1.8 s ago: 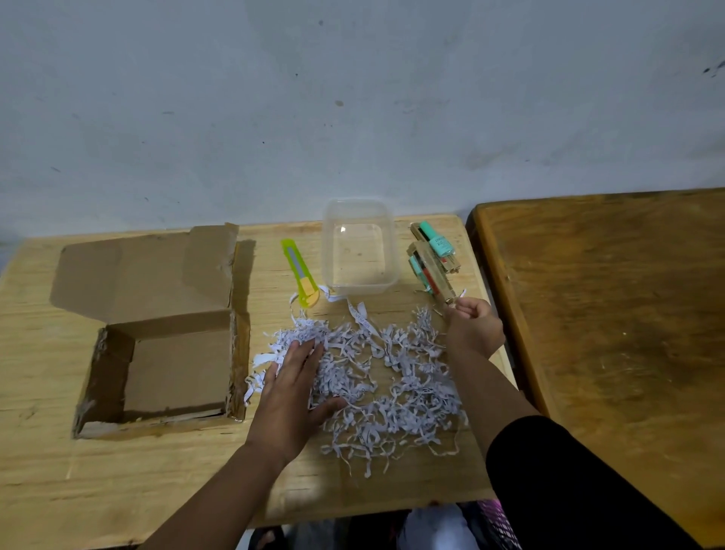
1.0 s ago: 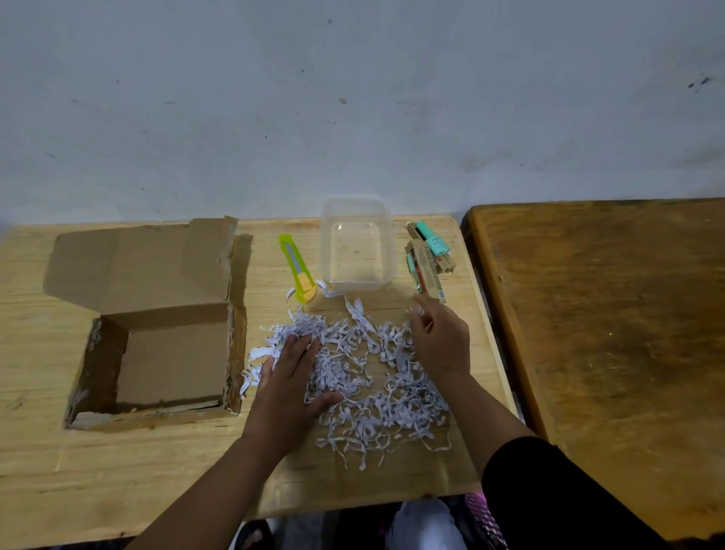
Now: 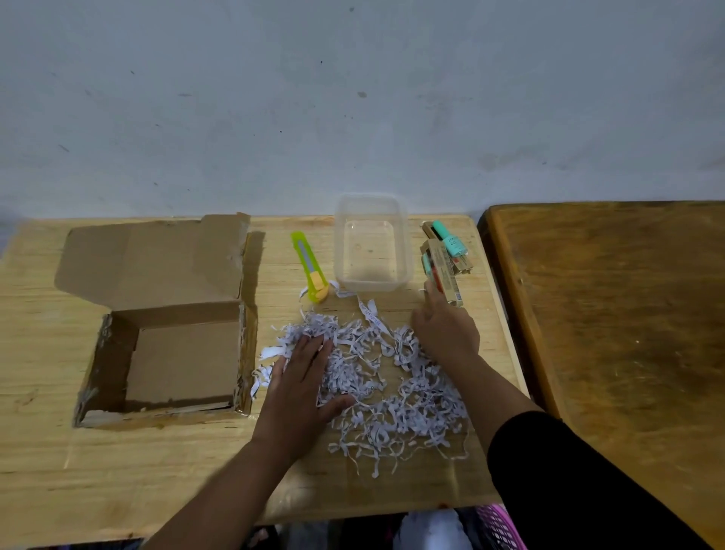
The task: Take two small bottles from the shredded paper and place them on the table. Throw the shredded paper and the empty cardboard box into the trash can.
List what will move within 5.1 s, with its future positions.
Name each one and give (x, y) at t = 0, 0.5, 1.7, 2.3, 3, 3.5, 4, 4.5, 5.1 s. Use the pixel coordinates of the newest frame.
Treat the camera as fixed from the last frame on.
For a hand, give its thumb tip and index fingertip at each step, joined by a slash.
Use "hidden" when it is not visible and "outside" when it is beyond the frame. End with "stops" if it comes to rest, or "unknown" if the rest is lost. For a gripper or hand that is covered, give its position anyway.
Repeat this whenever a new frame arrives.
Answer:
pile of white shredded paper: (376, 382) (377, 386) (393, 378) (398, 375) (512, 464) (463, 539) (434, 537) stops
left hand: (354, 393)/(328, 336) (355, 395)/(328, 336) (338, 453)/(336, 340) (365, 410)/(380, 370) outside/(549, 549) outside outside outside/(621, 540) (343, 448)/(302, 400)
right hand: (420, 304)/(430, 278) (399, 344)/(395, 335) (390, 483)/(434, 373) (389, 410)/(391, 360) outside outside outside outside (378, 476)/(444, 418)

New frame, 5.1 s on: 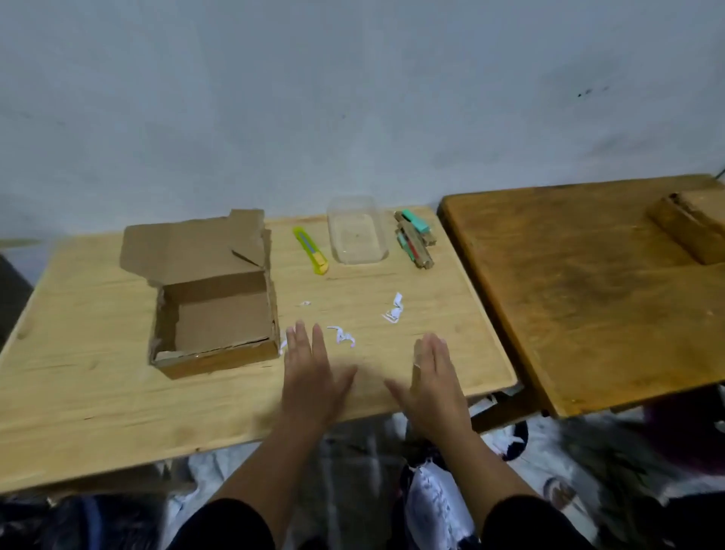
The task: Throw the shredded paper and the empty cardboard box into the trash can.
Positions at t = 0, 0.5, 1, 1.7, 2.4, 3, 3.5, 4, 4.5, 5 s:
small clump of white paper scraps: (342, 336) (341, 330) (352, 336) (369, 345) (400, 358) (405, 363) (473, 428) hidden hidden hidden
left hand: (356, 368)/(318, 346) (354, 312)/(329, 284) (393, 353)/(394, 333) (338, 361)/(328, 329) (362, 364)/(353, 334) (366, 363)/(358, 330) (383, 388)/(372, 361) (392, 401)/(381, 366) (373, 375)/(351, 347) (161, 347)/(128, 320)
right hand: (385, 377)/(427, 334) (378, 308)/(389, 281) (399, 335)/(397, 311) (356, 358)/(357, 323) (382, 369)/(387, 340) (404, 351)/(405, 360) (474, 423)/(476, 436) (506, 487)/(522, 459) (491, 398)/(495, 376) (270, 333)/(296, 297)

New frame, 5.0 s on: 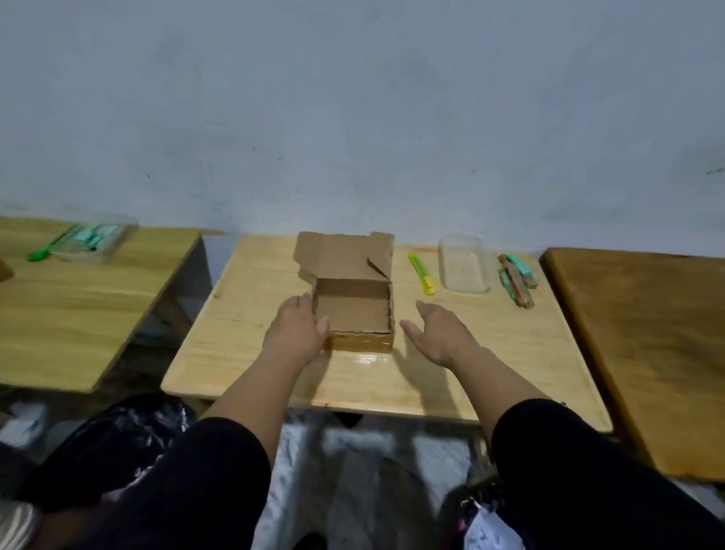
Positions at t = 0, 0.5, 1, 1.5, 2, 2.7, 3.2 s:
open cardboard box: (351, 295) (342, 286) (402, 241) (683, 486) outside outside outside
left hand: (327, 313)/(305, 290) (322, 330)/(304, 291) (368, 282)/(356, 240) (586, 516)/(599, 438) outside/(593, 548) (683, 547)/(672, 515) outside
right hand: (403, 319)/(420, 299) (342, 336)/(373, 296) (391, 295)/(432, 255) outside outside outside outside

